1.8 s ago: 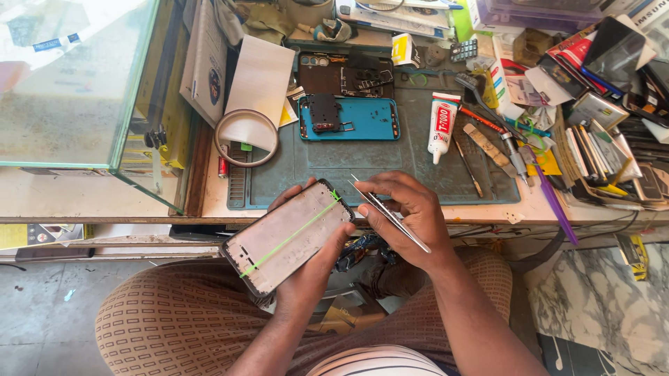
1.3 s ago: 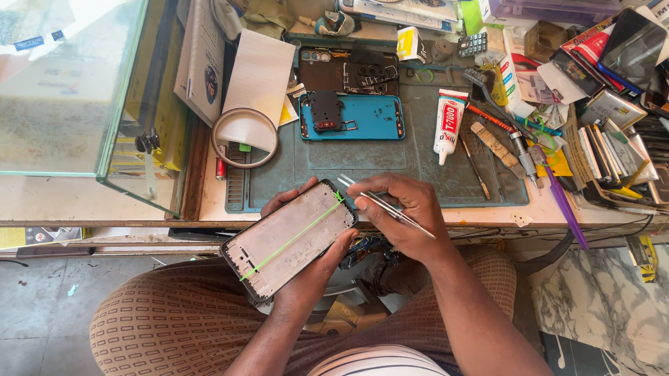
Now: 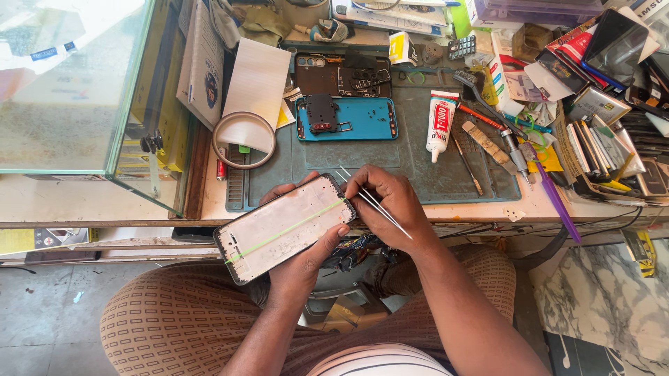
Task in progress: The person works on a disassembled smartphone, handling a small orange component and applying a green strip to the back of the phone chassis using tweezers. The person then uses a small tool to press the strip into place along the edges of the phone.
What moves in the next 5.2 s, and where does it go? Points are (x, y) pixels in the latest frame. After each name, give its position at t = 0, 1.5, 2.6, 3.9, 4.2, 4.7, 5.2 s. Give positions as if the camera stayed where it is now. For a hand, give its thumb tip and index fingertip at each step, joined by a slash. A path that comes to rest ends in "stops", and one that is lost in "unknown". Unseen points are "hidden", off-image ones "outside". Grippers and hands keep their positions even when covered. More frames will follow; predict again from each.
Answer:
silver tweezers: (375, 205) (383, 195) (412, 246) (405, 193) (379, 191) (383, 197) (383, 199)
left hand: (344, 230)/(294, 187) (351, 220)/(303, 182) stops
right hand: (350, 197)/(352, 194) (348, 192)/(350, 183) (396, 239)/(394, 222) (379, 191)/(376, 174) (351, 189)/(351, 178) (353, 194)/(356, 188) (353, 197)/(355, 191)

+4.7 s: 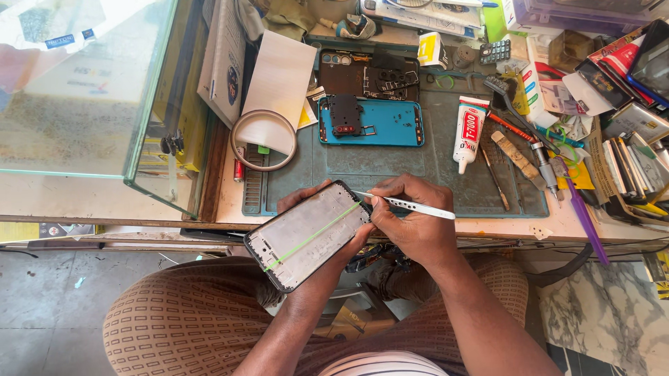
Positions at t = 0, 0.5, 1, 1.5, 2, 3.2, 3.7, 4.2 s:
silver tweezers: (406, 205) (405, 207) (396, 205) (405, 205) (432, 254) (389, 208) (386, 207) (388, 217)
right hand: (374, 200)/(377, 193) (374, 202)/(377, 197) (371, 199)/(373, 191) (372, 197)/(375, 194) (411, 234)/(417, 228) (362, 197)/(365, 190) (363, 202)/(365, 194) (368, 214)/(359, 198)

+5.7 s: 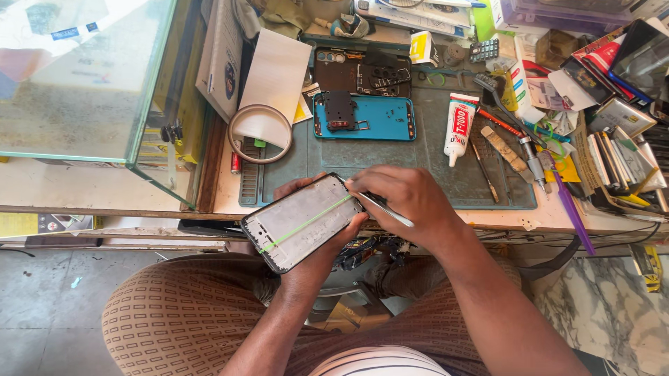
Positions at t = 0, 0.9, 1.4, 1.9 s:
silver tweezers: (377, 204) (380, 197) (379, 194) (387, 191)
left hand: (367, 218)/(313, 180) (369, 218)/(320, 180) (367, 217)/(319, 181) (367, 220)/(331, 183)

